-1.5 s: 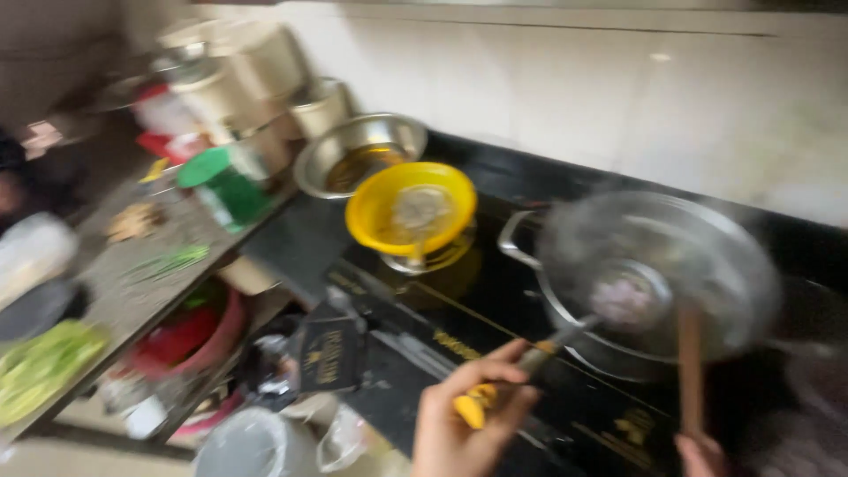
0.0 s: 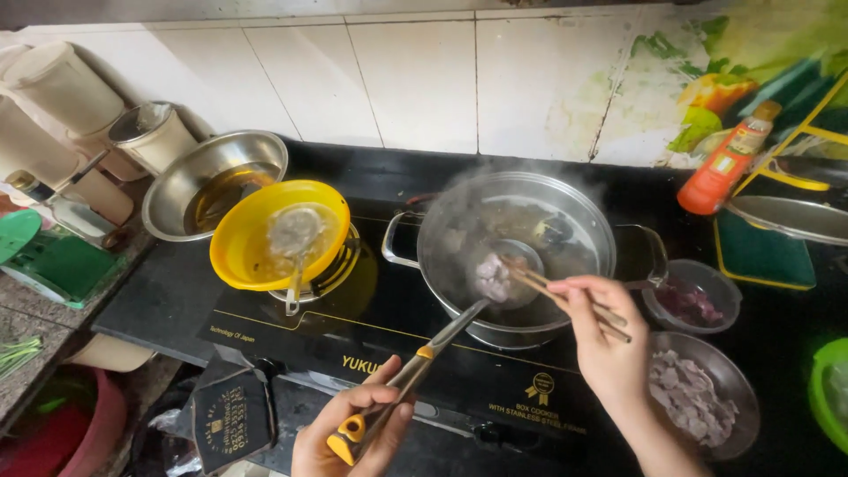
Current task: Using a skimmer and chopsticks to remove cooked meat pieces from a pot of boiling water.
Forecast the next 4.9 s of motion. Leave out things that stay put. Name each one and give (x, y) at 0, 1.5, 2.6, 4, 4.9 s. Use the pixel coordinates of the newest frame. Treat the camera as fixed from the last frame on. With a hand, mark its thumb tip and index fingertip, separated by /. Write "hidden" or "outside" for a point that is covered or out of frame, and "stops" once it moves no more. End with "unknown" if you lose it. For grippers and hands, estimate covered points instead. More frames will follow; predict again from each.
pair of wooden chopsticks: (567, 299) (595, 296) (616, 337) (576, 351) (572, 355)
left hand: (410, 412)/(403, 399) (413, 406)/(406, 393) (410, 408)/(404, 393) (389, 416)/(382, 401) (435, 432)/(415, 401)
right hand: (572, 295)/(566, 286) (605, 286)/(598, 284) (623, 330)/(619, 311) (577, 445)/(569, 422) (569, 453)/(548, 447)

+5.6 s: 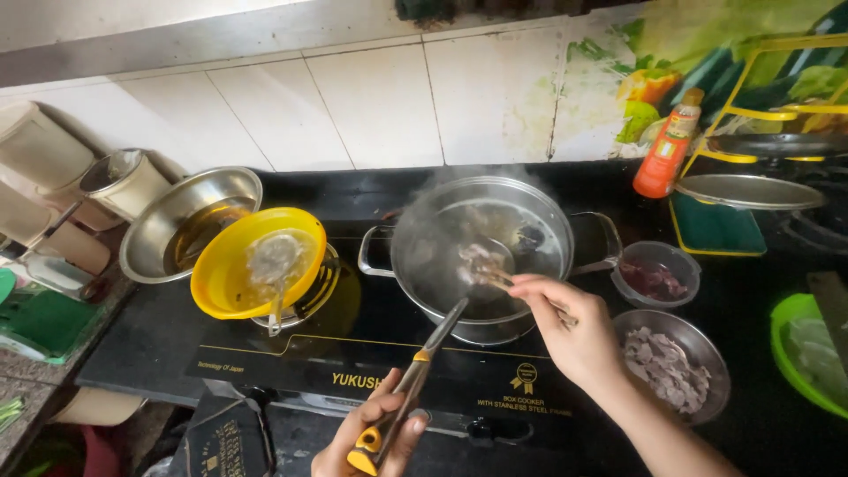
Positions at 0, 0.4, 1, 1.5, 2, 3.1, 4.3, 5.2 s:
metal skimmer with yellow-grey handle: (439, 333) (439, 332) (437, 330) (425, 330) (423, 328) stops
pair of wooden chopsticks: (527, 295) (548, 288) (553, 304) (538, 302) (522, 310) (540, 293) (535, 293) (552, 268)
left hand: (424, 417)/(407, 400) (422, 417)/(407, 402) (415, 412)/(398, 398) (389, 411)/(382, 399) (386, 413)/(376, 397) (388, 408)/(379, 391) (382, 398)/(375, 383) (383, 401)/(374, 384)
right hand: (525, 297)/(509, 295) (554, 288)/(536, 287) (552, 304)/(535, 293) (540, 299)/(521, 293) (526, 310)/(508, 300) (539, 298)/(518, 289) (542, 296)/(524, 297) (569, 260)/(562, 251)

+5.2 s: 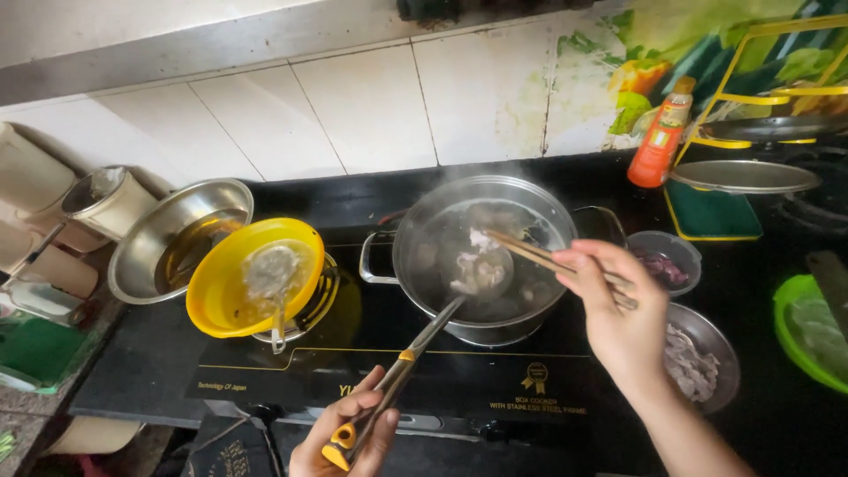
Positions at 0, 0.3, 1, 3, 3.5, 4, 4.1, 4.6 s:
pair of wooden chopsticks: (560, 268) (559, 270) (548, 289) (686, 278) (698, 279) (751, 290) (737, 293) (744, 294)
right hand: (577, 259)/(570, 249) (573, 265)/(562, 253) (555, 296)/(540, 283) (697, 272)/(690, 263) (745, 289)/(748, 287) (786, 287)/(790, 281) (761, 284)/(756, 272) (758, 280)/(746, 270)

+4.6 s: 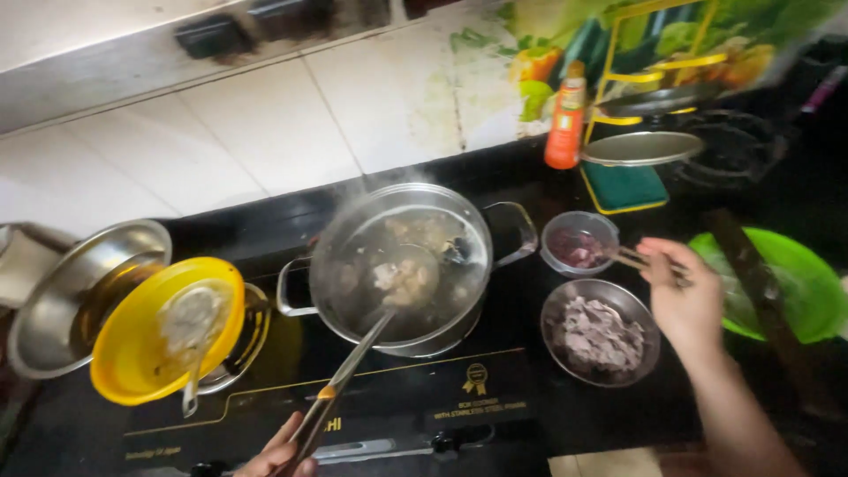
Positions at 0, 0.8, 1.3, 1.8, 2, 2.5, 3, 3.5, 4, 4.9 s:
metal skimmer with yellow-grey handle: (355, 356) (354, 362) (353, 364) (350, 363) (349, 365) (351, 366) (355, 359) (349, 365) (327, 335) (344, 372)
pair of wooden chopsticks: (645, 266) (468, 317) (448, 321) (448, 313) (451, 318) (457, 312) (504, 335) (499, 353) stops
scoop of pale meat slices: (401, 278) (391, 284) (390, 280) (391, 283) (391, 283) (387, 288) (394, 280) (388, 287) (354, 246) (387, 294)
left hand: (308, 470)/(303, 450) (319, 465)/(308, 453) (321, 467)/(309, 458) (321, 464)/(310, 455) (319, 467)/(305, 455) (323, 469)/(310, 456) (322, 461)/(308, 452) (318, 463)/(313, 471) outside/(292, 429) outside
right hand: (655, 251)/(645, 244) (487, 334)/(472, 330) (453, 327)/(434, 320) (446, 312)/(427, 305) (457, 321)/(440, 308) (463, 311)/(444, 302) (530, 362)/(528, 373) (521, 383)/(510, 396) (523, 388)/(508, 399) (524, 389)/(509, 395)

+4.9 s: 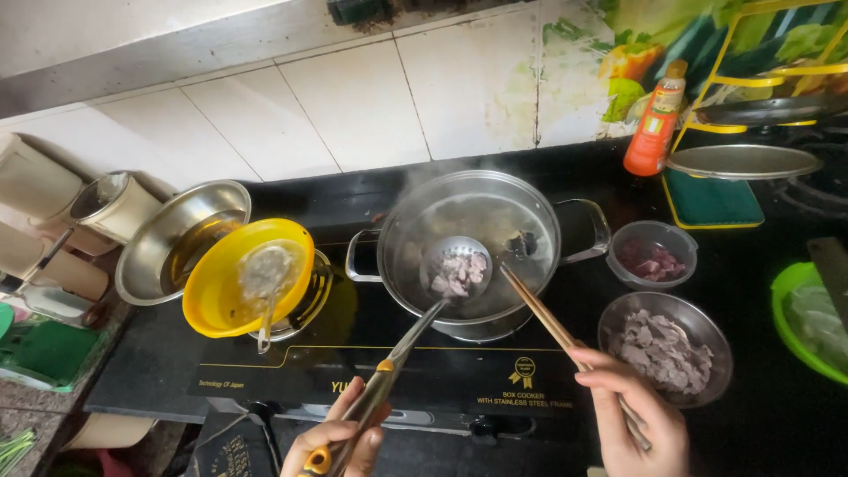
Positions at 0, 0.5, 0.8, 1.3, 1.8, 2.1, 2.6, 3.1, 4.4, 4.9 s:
metal skimmer with yellow-grey handle: (409, 338) (421, 335) (424, 331) (422, 331) (423, 328) (425, 326) (423, 322) (421, 312) (417, 325) (422, 330)
scoop of pale meat slices: (458, 272) (465, 271) (464, 269) (462, 267) (463, 261) (464, 255) (462, 256) (457, 246) (457, 261) (464, 263)
left hand: (375, 442)/(357, 437) (392, 429)/(375, 406) (396, 433)/(376, 400) (400, 421)/(385, 397) (410, 411)/(387, 374) (414, 410)/(401, 381) (399, 392)/(395, 371) (398, 417)/(392, 409) (390, 418)/(374, 421) (379, 424)/(380, 413)

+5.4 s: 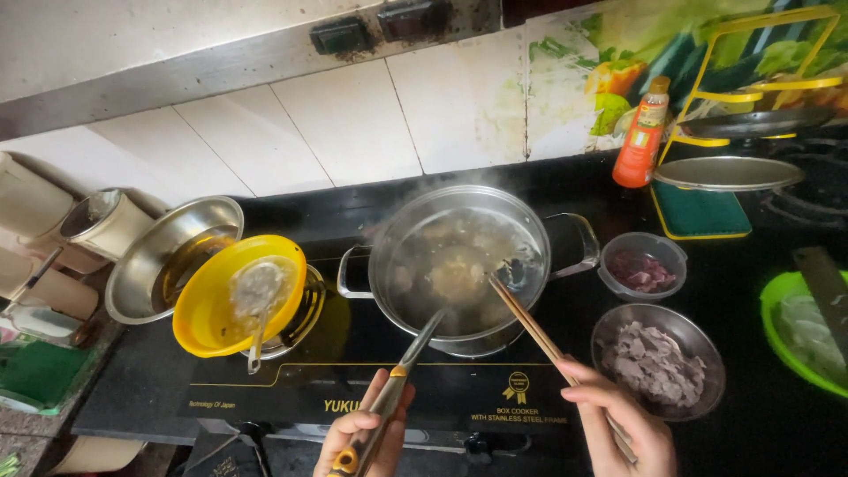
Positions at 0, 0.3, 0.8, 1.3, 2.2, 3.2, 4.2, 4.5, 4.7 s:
metal skimmer with yellow-grey handle: (417, 344) (416, 343) (402, 326) (381, 308) (401, 330) (403, 338) (378, 312) stops
scoop of pale meat slices: (457, 277) (455, 277) (434, 256) (413, 210) (428, 254) (440, 274) (407, 222) stops
left hand: (359, 440)/(373, 427) (385, 445)/(373, 437) (341, 459)/(355, 462) (358, 463)/outside (381, 469)/outside (371, 422)/(354, 431) (352, 428)/(365, 439) (354, 446)/(349, 472) (352, 447)/(347, 473)
right hand: (577, 396)/(560, 403) (573, 397)/(557, 399) (574, 391)/(558, 402) (572, 396)/(555, 401) (574, 403)/(554, 403) (564, 394)/(548, 405) (557, 396)/(541, 408) stops

